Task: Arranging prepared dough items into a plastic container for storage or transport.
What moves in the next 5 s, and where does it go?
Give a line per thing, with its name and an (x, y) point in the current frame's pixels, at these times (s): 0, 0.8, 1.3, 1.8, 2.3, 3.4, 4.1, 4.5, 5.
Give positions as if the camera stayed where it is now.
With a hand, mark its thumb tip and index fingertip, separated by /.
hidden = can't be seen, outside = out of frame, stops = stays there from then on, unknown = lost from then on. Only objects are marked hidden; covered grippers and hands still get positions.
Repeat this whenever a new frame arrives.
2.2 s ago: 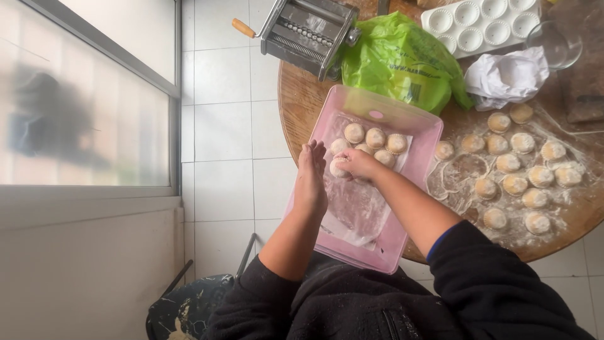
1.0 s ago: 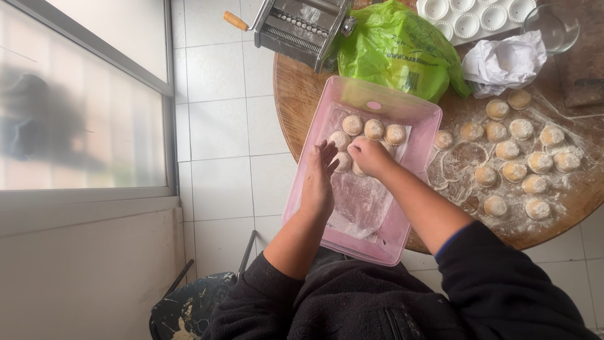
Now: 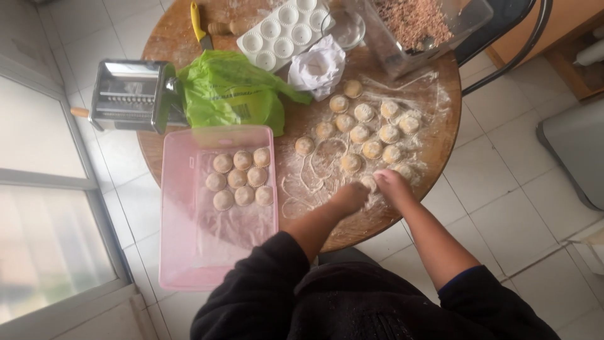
round floured raviolo: (368, 183) (367, 190) (352, 168) (363, 154) (364, 158) (307, 175) (263, 224) (256, 221) (255, 216)
left hand: (366, 199)/(367, 195) (368, 204)/(374, 206) (333, 159)/(366, 163) (319, 151)/(346, 146) (321, 149)/(344, 143) (275, 172)/(292, 155) (174, 210)/(193, 198) (183, 206)/(202, 195) (182, 208)/(201, 196)
right hand: (374, 175)/(375, 175) (364, 179)/(374, 183) (359, 181)/(357, 170) (386, 171)/(357, 144) (384, 164)/(354, 145) (317, 160)/(302, 163) (265, 227)/(261, 224) (257, 224)/(253, 220) (254, 210)/(254, 210)

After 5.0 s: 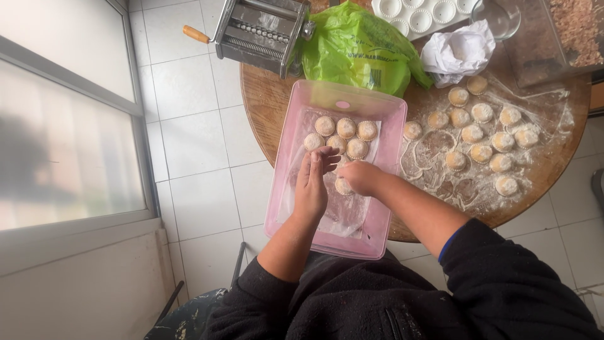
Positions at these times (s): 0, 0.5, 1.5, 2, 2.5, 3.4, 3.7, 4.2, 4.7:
round floured raviolo: (456, 161) (456, 161) (440, 170) (440, 176) (457, 154) (487, 152) (477, 153) (459, 155) (325, 183)
left hand: (315, 156)/(330, 150) (319, 156)/(334, 150) (444, 188)/(439, 193) (440, 185)/(444, 194) (436, 138)/(475, 144) (451, 132)/(472, 129) (500, 133)/(494, 127) (385, 139)/(400, 126) (272, 167)/(289, 149)
right hand: (345, 179)/(343, 179) (342, 170)/(347, 172) (446, 156)/(450, 158) (443, 169)/(452, 173) (481, 164)/(477, 156) (559, 160)/(502, 133) (532, 140)/(502, 163) (472, 147)/(455, 140) (320, 184)/(314, 177)

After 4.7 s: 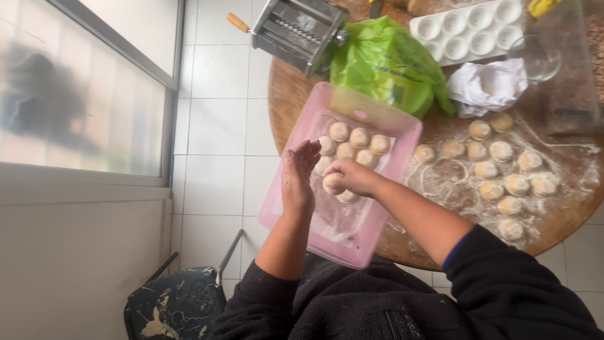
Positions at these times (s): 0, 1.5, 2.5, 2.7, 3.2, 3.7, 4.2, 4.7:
round floured raviolo: (424, 153) (424, 153) (427, 167) (427, 170) (424, 194) (444, 186) (518, 179) (529, 184)
left hand: (286, 154)/(306, 142) (298, 151)/(318, 145) (413, 167)/(426, 169) (414, 164)/(419, 166) (410, 182)/(419, 206) (424, 172)/(440, 189) (459, 161)/(482, 162) (458, 161)/(474, 161)
right hand: (328, 183)/(324, 176) (332, 173)/(336, 177) (420, 168)/(418, 148) (423, 179)/(426, 159) (425, 180)/(433, 184) (452, 188)/(450, 183) (562, 189)/(504, 169) (572, 193)/(511, 172)

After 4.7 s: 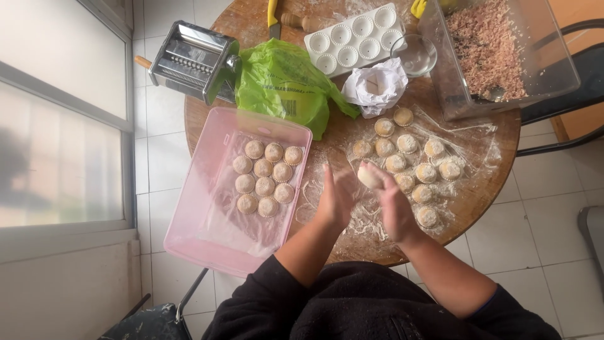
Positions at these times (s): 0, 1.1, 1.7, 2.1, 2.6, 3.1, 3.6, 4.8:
round floured raviolo: (369, 177) (361, 184) (250, 184) (233, 199) (226, 200) stops
round floured raviolo: (427, 217) (427, 217) (427, 217) (427, 217) (427, 217) (427, 217) hidden (381, 216)
left hand: (329, 164)/(352, 160) (321, 173)/(346, 171) (161, 196)/(190, 178) (137, 200)/(165, 184) (149, 192)/(174, 178) (169, 182)/(194, 171) (283, 217)/(279, 220) (375, 228)/(381, 237)
right hand: (405, 179)/(370, 166) (381, 174)/(352, 175) (248, 178)/(245, 173) (226, 200)/(226, 194) (221, 189)/(227, 190) (226, 168)/(230, 165) (376, 185)/(376, 184) (376, 218)/(384, 211)

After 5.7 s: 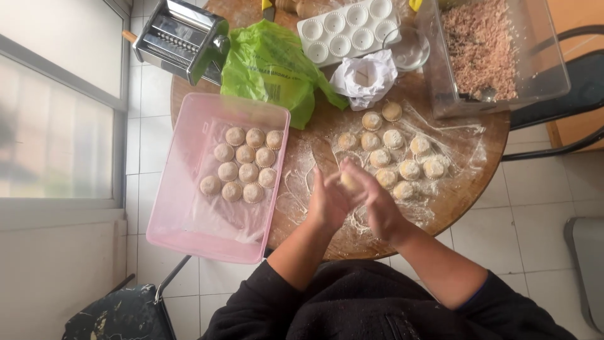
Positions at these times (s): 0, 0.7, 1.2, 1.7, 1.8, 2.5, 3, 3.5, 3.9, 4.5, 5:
round floured raviolo: (348, 179) (333, 183) (317, 180) (226, 201) (232, 209) hidden hidden (248, 215) stops
round floured raviolo: (386, 177) (386, 177) (386, 177) (386, 177) (386, 177) (386, 177) (386, 177) (368, 183) (363, 193) (353, 199) hidden
left hand: (316, 166)/(352, 163) (310, 169)/(340, 168) (247, 173)/(271, 159) (159, 182)/(183, 169) (151, 182)/(174, 170) (159, 178)/(180, 171) (171, 178)/(191, 171) (275, 181)/(289, 179) (354, 197)/(364, 214) (342, 191)/(361, 210) (343, 173)/(354, 176)
right hand: (386, 184)/(355, 161) (377, 174)/(356, 164) (328, 168)/(314, 166) (223, 203)/(223, 203) (230, 214)/(231, 211) (241, 218)/(243, 215) (231, 213)/(235, 208) (369, 175)/(372, 175) (367, 184)/(367, 189) (349, 204)/(353, 200) (375, 176)/(341, 183)

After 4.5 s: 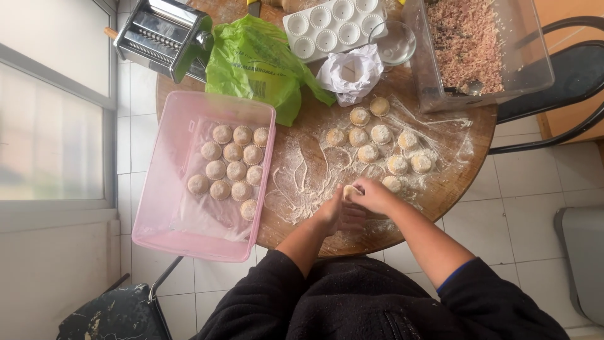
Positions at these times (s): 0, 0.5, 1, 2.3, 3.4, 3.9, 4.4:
round floured raviolo: (352, 193) hidden hidden (235, 191) hidden hidden (221, 216)
left hand: (341, 185)/(360, 204) (341, 167)/(352, 170) (346, 165)/(356, 166) (144, 182)/(176, 167) (137, 183)/(165, 175) (170, 176)/(193, 170) (297, 179)/(310, 177)
right hand: (348, 197)/(352, 194) (374, 169)/(340, 177) (384, 169)/(354, 161) (217, 185)/(219, 186) (210, 218)/(209, 215) (236, 159)/(241, 155) (387, 184)/(393, 183)

